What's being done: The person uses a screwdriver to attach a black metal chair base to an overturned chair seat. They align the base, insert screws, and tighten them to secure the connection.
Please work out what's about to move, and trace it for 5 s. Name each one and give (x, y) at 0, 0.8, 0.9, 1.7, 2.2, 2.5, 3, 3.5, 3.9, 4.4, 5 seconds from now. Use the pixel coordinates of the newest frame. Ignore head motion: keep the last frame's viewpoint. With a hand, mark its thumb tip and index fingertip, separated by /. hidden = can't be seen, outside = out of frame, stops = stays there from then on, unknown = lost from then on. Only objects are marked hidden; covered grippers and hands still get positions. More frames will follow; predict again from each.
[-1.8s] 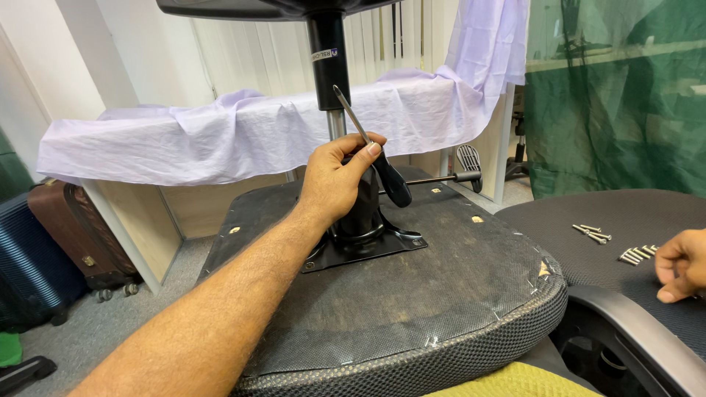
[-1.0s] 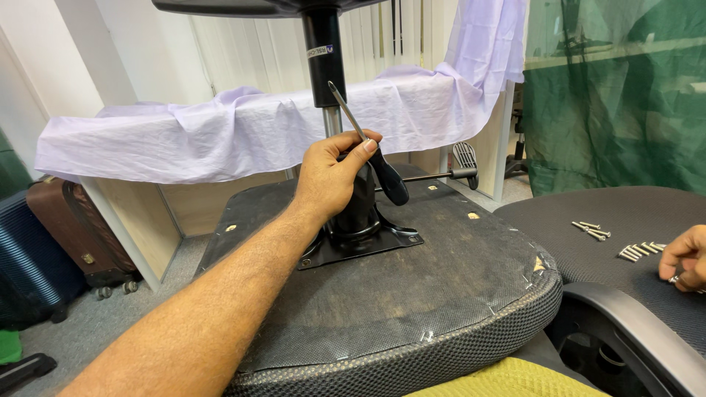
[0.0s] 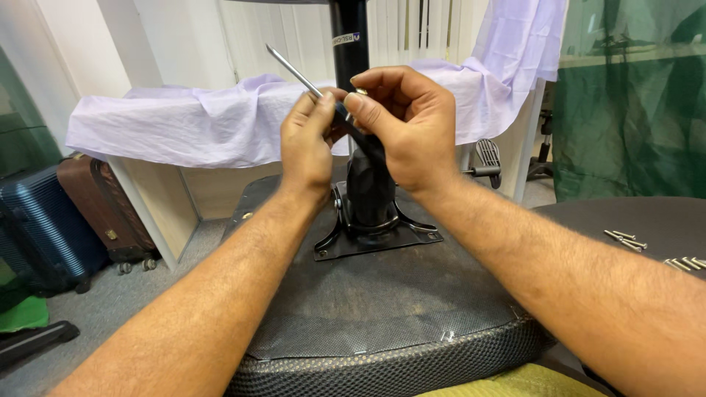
black-handled screwdriver: (336, 110) (281, 142) (282, 142) (283, 144) (273, 136) (290, 135) (329, 133) (321, 154) (313, 165) (306, 167) (306, 168)
silver screw: (355, 105) (318, 248) (318, 251) (315, 253) stops
left hand: (325, 94)/(342, 94) (276, 122)/(294, 122) (278, 122)/(296, 123) (279, 123)/(297, 126) (258, 114)/(280, 111) (261, 111)/(279, 111) (312, 259)/(319, 243) (311, 265)/(314, 251) (310, 263)/(306, 255) stops
right hand: (354, 101)/(357, 85) (321, 251)/(319, 240) (322, 255)/(318, 245) (319, 255)/(307, 242) (312, 196)/(312, 166) (289, 186)/(291, 133) (352, 104)/(341, 102) (310, 118)/(326, 57) (296, 133)/(303, 67) (302, 112)/(291, 71) (286, 132)/(293, 73)

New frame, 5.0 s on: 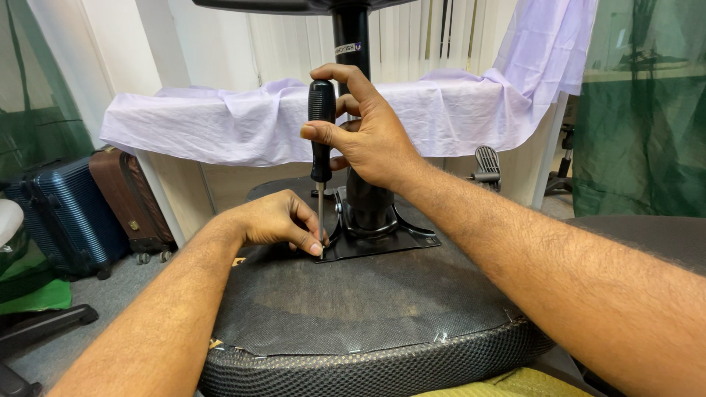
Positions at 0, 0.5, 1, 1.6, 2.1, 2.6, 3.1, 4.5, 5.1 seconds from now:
left hand: (320, 255)/(318, 249) (318, 254)/(316, 249) (334, 177)/(335, 169) (323, 168)/(336, 166) (319, 159)/(327, 166) (328, 168)/(336, 165) (318, 160)/(328, 165) (322, 169)/(326, 164) (321, 173)/(325, 168)
right hand: (304, 131)/(313, 75) (306, 130)/(313, 77) (301, 130)/(315, 76) (314, 124)/(309, 71) (315, 114)/(310, 75) (311, 128)/(311, 82) (318, 121)/(311, 76) (320, 113)/(316, 64) (319, 121)/(325, 63)

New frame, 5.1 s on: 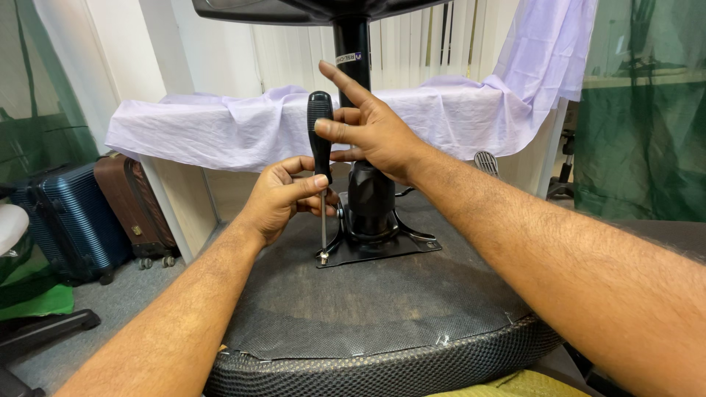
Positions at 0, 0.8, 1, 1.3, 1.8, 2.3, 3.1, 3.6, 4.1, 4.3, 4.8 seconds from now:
black-handled screwdriver: (322, 172) (321, 174) (323, 176) (323, 179) (324, 180) (324, 181) (325, 183) (328, 188) stops
left hand: (324, 176)/(327, 171) (327, 181)/(327, 174) (326, 181)/(328, 175) (324, 179)/(331, 177) (327, 183)/(333, 184) (332, 182)/(334, 184) (328, 183)/(334, 187) (327, 181)/(340, 190) (311, 213)/(332, 224) (315, 227)/(333, 233) (323, 193)/(339, 203)
right hand: (322, 125)/(327, 69) (319, 121)/(311, 82) (323, 125)/(313, 78) (318, 132)/(309, 85) (324, 128)/(310, 89) (319, 133)/(311, 94) (323, 123)/(324, 84) (319, 144)/(308, 108) (330, 128)/(325, 97) (330, 129)/(325, 98) (326, 137)/(324, 103)

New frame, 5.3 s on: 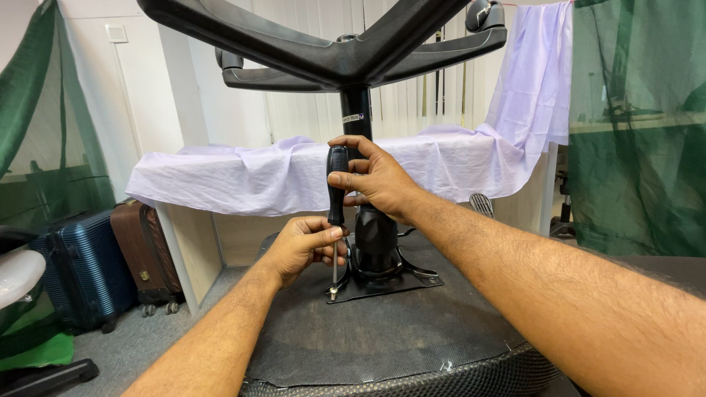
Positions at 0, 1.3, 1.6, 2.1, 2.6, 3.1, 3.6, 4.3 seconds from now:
left hand: (341, 228)/(345, 235) (328, 296)/(344, 275) (331, 250)/(342, 241) (344, 211)/(350, 215) (338, 208)/(353, 217) (341, 214)/(346, 218) (333, 212)/(343, 218) (333, 217)/(341, 218)

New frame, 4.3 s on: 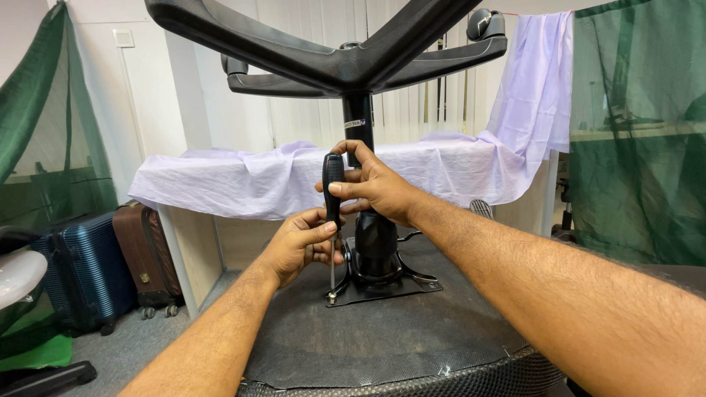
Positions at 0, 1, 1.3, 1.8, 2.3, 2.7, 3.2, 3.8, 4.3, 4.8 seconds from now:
right hand: (329, 183)/(332, 152) (329, 189)/(321, 148) (326, 195)/(320, 155) (328, 186)/(324, 153) (323, 196)/(324, 161) (329, 182)/(321, 154) (329, 183)/(321, 155) (324, 193)/(327, 160) (328, 189)/(318, 154) (329, 190)/(328, 141)

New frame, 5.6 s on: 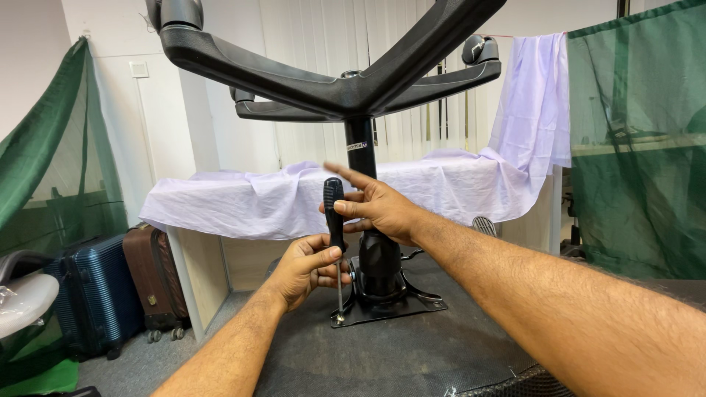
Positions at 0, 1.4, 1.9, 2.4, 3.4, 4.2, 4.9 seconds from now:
right hand: (335, 202)/(326, 166) (337, 203)/(323, 175) (338, 200)/(331, 163) (336, 204)/(323, 173) (334, 208)/(324, 176) (332, 210)/(325, 174) (335, 205)/(332, 181)

